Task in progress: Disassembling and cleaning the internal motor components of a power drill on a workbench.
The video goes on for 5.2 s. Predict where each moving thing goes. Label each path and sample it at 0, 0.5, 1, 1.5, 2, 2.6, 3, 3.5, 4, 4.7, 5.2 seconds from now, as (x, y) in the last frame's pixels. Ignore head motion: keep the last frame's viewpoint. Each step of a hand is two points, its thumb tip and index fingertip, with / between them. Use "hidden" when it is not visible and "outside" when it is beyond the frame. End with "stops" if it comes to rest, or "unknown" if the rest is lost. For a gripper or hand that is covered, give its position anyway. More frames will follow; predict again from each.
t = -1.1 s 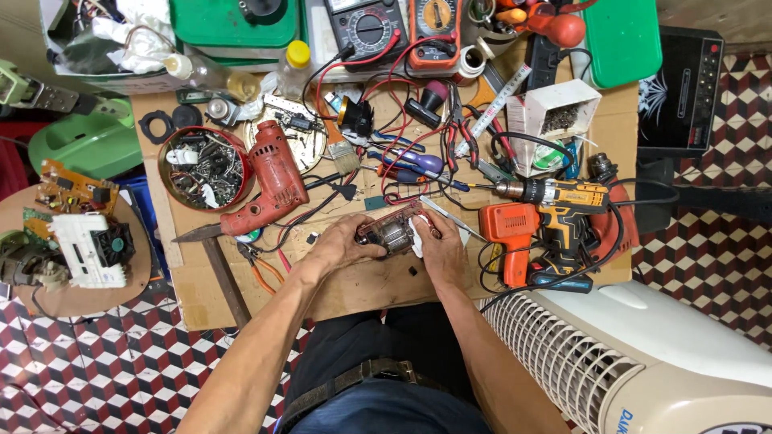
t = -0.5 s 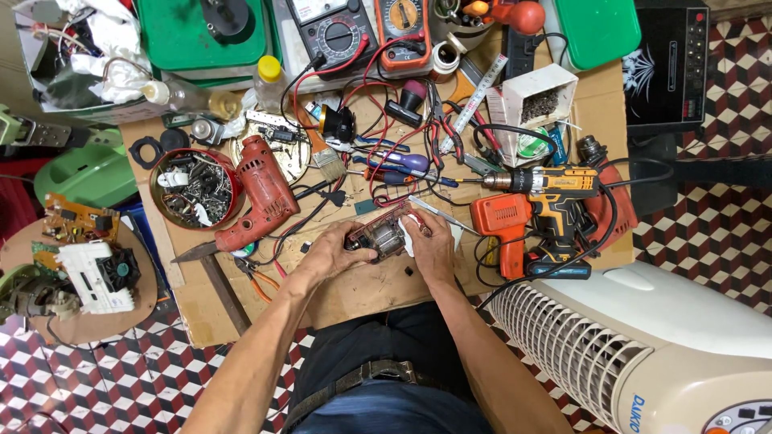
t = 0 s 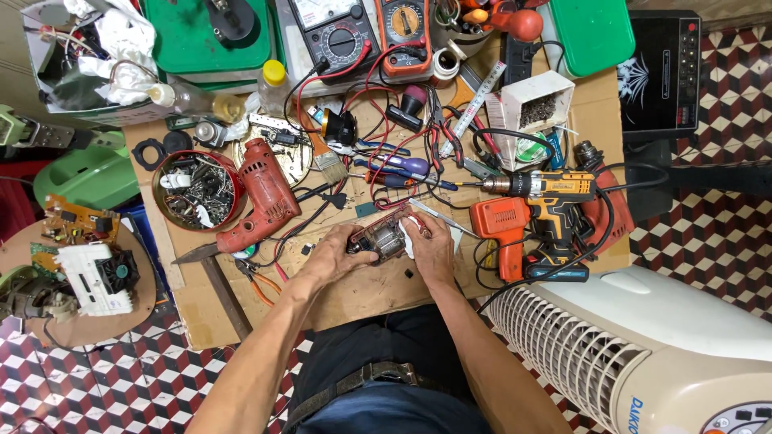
crumpled white cleaning tissue: (408, 240) (409, 238) (410, 235) (409, 236) (408, 233) (406, 235) (410, 234) (410, 234) (434, 224) (464, 266) (442, 270)
left hand: (377, 262)/(360, 232) (378, 261)/(362, 232) (377, 261)/(361, 232) (380, 260)/(363, 230) (383, 261)/(362, 231) (384, 274)/(356, 237) (385, 273)/(356, 233) (382, 278)/(347, 228) (372, 265)/(366, 241) (431, 272)/(425, 237) (436, 293)/(430, 281)
right hand: (403, 221)/(415, 212) (406, 220)/(415, 213) (406, 220)/(417, 213) (406, 218)/(418, 212) (404, 218)/(416, 213) (403, 221)/(417, 215) (433, 223)/(436, 211) (417, 233)/(418, 221) (450, 236)/(449, 229) (458, 277)/(452, 257) (449, 266)/(431, 270)

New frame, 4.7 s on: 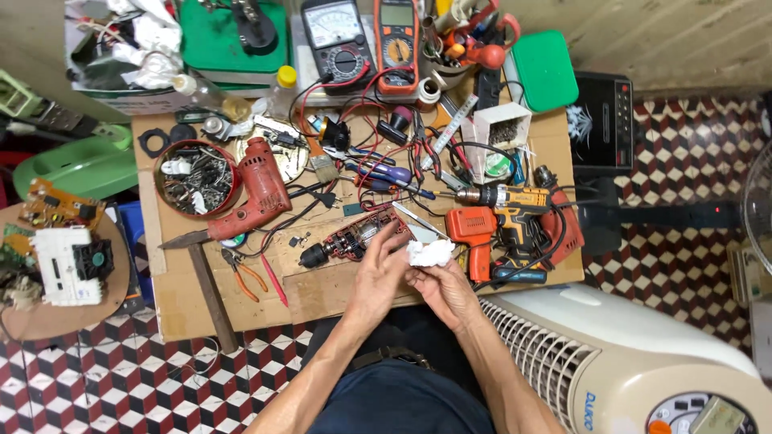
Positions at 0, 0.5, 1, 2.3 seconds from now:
crumpled white cleaning tissue: (431, 252) (410, 250) (403, 193) (405, 190)
left hand: (401, 250)/(397, 223) (405, 267)/(400, 257) (276, 267)/(268, 253) (304, 251)/(301, 232)
right hand: (425, 262)/(420, 245) (417, 251)/(401, 256) (418, 186)/(425, 158) (386, 279)/(402, 256)

